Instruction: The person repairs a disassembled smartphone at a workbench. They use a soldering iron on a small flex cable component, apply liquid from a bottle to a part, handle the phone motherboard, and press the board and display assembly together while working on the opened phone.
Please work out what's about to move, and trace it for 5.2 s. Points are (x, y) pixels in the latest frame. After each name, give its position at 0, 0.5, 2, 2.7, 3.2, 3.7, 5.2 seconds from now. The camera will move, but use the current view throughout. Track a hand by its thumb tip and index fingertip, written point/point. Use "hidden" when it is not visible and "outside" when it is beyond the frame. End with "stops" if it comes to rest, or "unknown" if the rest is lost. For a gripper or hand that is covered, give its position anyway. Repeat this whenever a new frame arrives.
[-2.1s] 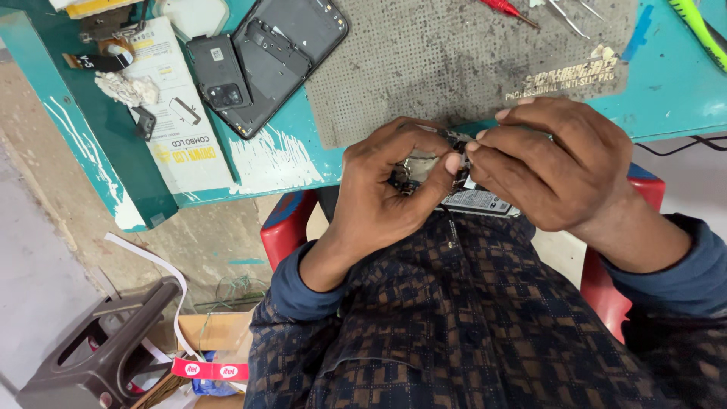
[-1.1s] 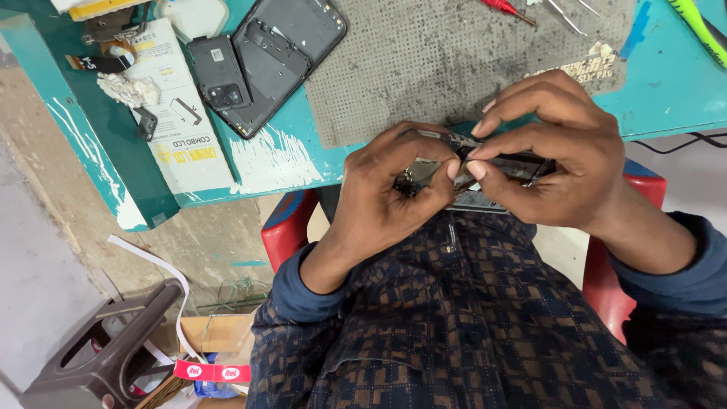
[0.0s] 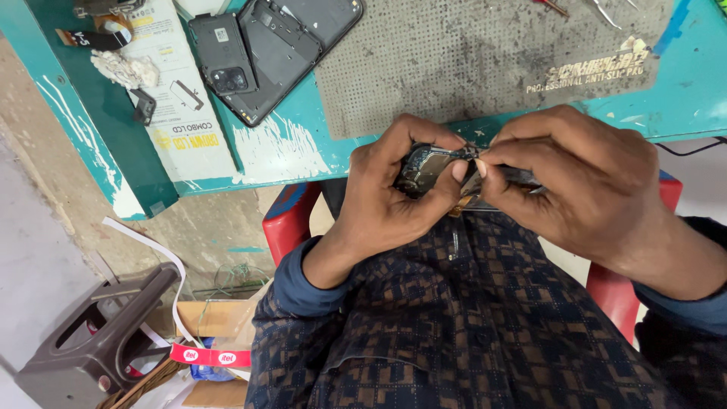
right hand: (480, 178)/(498, 160) (482, 177)/(496, 156) (481, 169)/(493, 151) (479, 175)/(493, 152) (481, 170)/(492, 152) (480, 165)/(496, 147) (476, 166)/(492, 145)

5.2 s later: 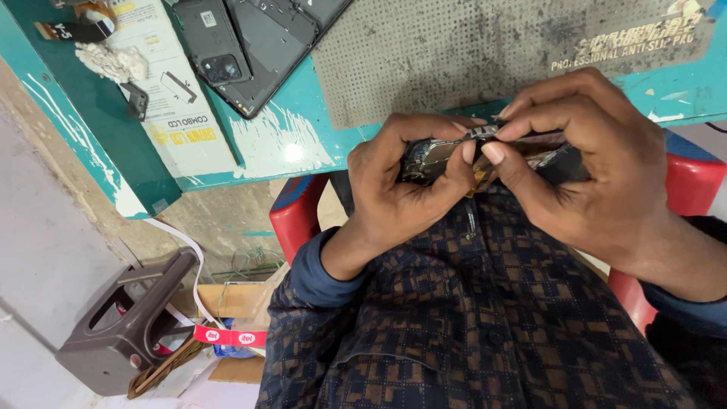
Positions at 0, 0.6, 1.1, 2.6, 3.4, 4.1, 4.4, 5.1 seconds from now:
opened smartphone with exposed board and battery: (491, 160) (487, 163) (487, 163) (485, 170) stops
left hand: (473, 148)/(449, 128) (472, 151)/(453, 129) (470, 150)/(454, 131) (477, 156)/(456, 143) (477, 159)/(455, 147) (469, 158)/(461, 143) (469, 160)/(461, 143) (485, 164)/(462, 146)

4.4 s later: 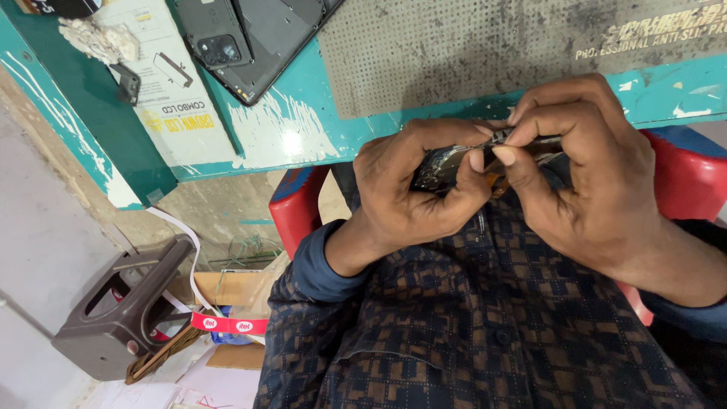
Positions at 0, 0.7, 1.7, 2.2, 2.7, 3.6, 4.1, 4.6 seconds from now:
left hand: (481, 150)/(474, 132) (499, 154)/(474, 135) (476, 134)/(459, 117) (491, 153)/(469, 125) (471, 138)/(453, 119) (463, 133)/(444, 117) (468, 134)/(450, 115) (476, 135)/(452, 121)
right hand: (497, 154)/(520, 132) (498, 150)/(520, 130) (509, 159)/(517, 128) (514, 163)/(523, 130) (537, 158)/(526, 117) (512, 163)/(509, 134) (518, 155)/(497, 132) (515, 164)/(512, 125)

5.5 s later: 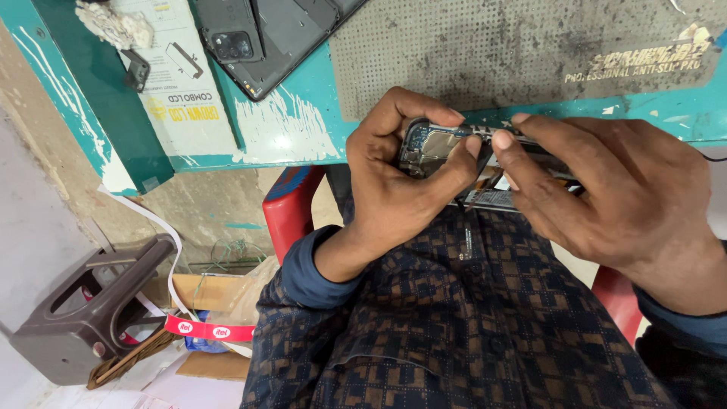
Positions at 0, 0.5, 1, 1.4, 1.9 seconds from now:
opened smartphone with exposed board and battery: (495, 169) (501, 177) (496, 182) (501, 192) (485, 182)
left hand: (470, 142)/(451, 128) (480, 148)/(460, 135) (483, 161)/(469, 146) (487, 163)/(475, 147) (466, 147)/(451, 133)
right hand: (511, 190)/(501, 145) (518, 168)/(518, 142) (515, 167)/(519, 149) (512, 166)/(514, 147) (566, 181)/(558, 160)

